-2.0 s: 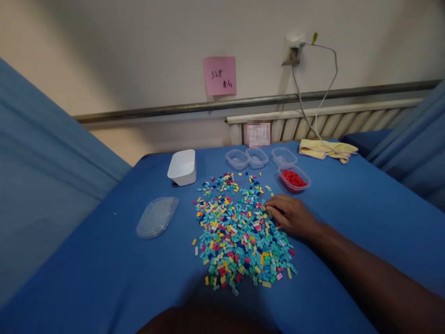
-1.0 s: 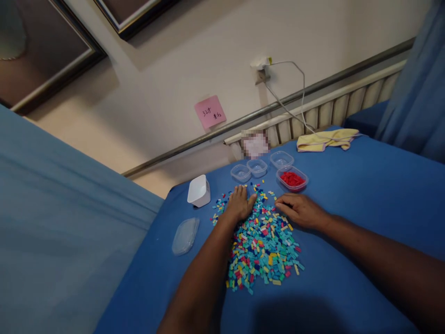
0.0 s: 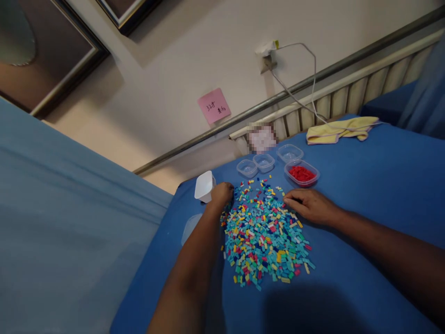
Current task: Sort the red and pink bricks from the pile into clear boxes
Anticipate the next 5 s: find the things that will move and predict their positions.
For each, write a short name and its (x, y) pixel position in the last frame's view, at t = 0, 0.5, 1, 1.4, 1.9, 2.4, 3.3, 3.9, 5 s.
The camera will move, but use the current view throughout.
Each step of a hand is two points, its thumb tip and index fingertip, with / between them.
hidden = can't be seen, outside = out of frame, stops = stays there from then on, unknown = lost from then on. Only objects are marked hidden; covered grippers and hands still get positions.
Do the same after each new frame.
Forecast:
left hand: (231, 190)/(233, 188) (232, 191)/(234, 188) (247, 192)/(249, 191) (252, 193)/(257, 192) (288, 168)/(288, 168) (253, 190)/(255, 190) (258, 194)/(261, 192) (258, 198)/(261, 197) (237, 180)/(240, 179)

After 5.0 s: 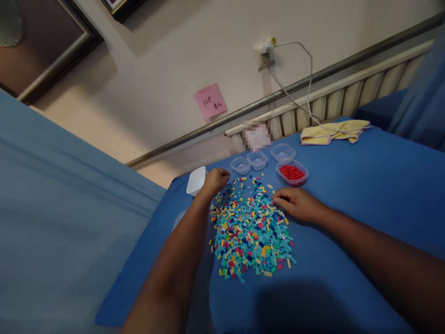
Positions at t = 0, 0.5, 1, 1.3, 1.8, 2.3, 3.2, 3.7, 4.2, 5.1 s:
left hand: (229, 177)/(232, 176) (236, 184)/(236, 183) unknown
right hand: (275, 200)/(275, 206) (275, 200)/(275, 206) (275, 200)/(274, 205) (275, 200)/(274, 205) (275, 200)/(275, 205) (274, 199)/(275, 204) (276, 202)/(276, 207) (275, 229)/(265, 214) (274, 271)/(254, 237) (246, 204)/(245, 191)

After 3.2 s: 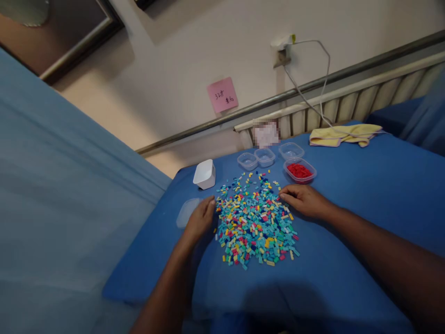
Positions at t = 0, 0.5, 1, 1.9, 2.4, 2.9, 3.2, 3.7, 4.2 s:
pile of small multicolored bricks: (255, 220) (255, 222) (251, 225) (254, 221) (239, 222) (245, 215) (241, 217) (242, 211) (244, 207)
left hand: (214, 202)/(217, 196) (270, 232)/(253, 211) (258, 206)/(250, 194) (244, 190)/(241, 182) (256, 260)/(253, 225) (251, 219)/(246, 200) (260, 240)/(255, 211) (283, 237)/(282, 213) (266, 218)/(263, 198)
right hand: (281, 196)/(280, 201) (278, 221)/(269, 207) (275, 261)/(257, 228) (250, 198)/(249, 185) (262, 248)/(250, 222) (247, 220)/(243, 203) (258, 213)/(251, 204) (294, 177)/(311, 159) (294, 176)/(306, 162)

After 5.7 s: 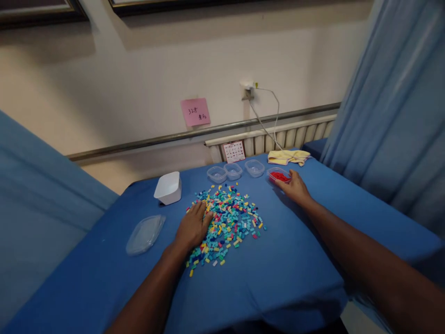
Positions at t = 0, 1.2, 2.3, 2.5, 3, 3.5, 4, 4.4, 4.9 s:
clear box of red bricks: (280, 176) (302, 172) stops
small clear plastic lid: (147, 233) (153, 228) (253, 198) (267, 189) (271, 191) (274, 188) stops
pile of small multicolored bricks: (224, 221) (215, 236) (215, 236) (215, 236) (220, 223) (222, 222) (217, 224) (222, 218) (221, 220)
left hand: (212, 213)/(208, 204) (167, 224)/(153, 222) (244, 193)/(240, 183) (220, 200)/(217, 190) (219, 226)/(214, 210) (233, 223)/(225, 206) (236, 243)/(230, 220) (235, 232)/(232, 212) (184, 201)/(197, 208)
right hand: (276, 180)/(288, 170) (289, 187)/(287, 182) (262, 207)/(259, 206) (272, 193)/(273, 185) (271, 197)/(271, 186) (264, 200)/(259, 193) (244, 232)/(236, 218) (260, 244)/(260, 245) (256, 235)/(257, 237)

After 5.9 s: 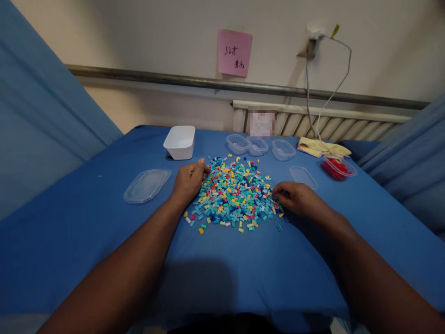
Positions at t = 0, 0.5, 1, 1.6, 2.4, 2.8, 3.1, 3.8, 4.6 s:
right hand: (277, 195)/(272, 196) (279, 199)/(272, 201) (281, 202)/(278, 202) (287, 194)/(281, 193) (308, 181)/(306, 179) (280, 214)/(275, 215) (277, 212)/(275, 214) (263, 219)/(257, 221) (264, 195)/(262, 190)

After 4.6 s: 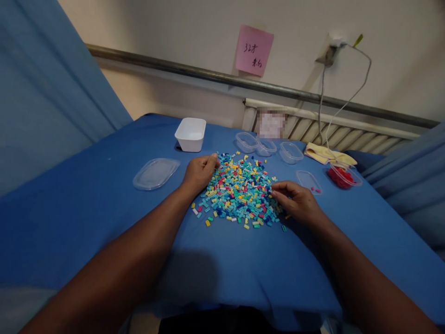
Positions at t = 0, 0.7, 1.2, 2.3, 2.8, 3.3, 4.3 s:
right hand: (271, 194)/(269, 189) (267, 197)/(267, 204) (267, 196)/(270, 202) (301, 185)/(313, 183) (281, 186)/(275, 184) (276, 196)/(266, 194) (268, 189)/(260, 186)

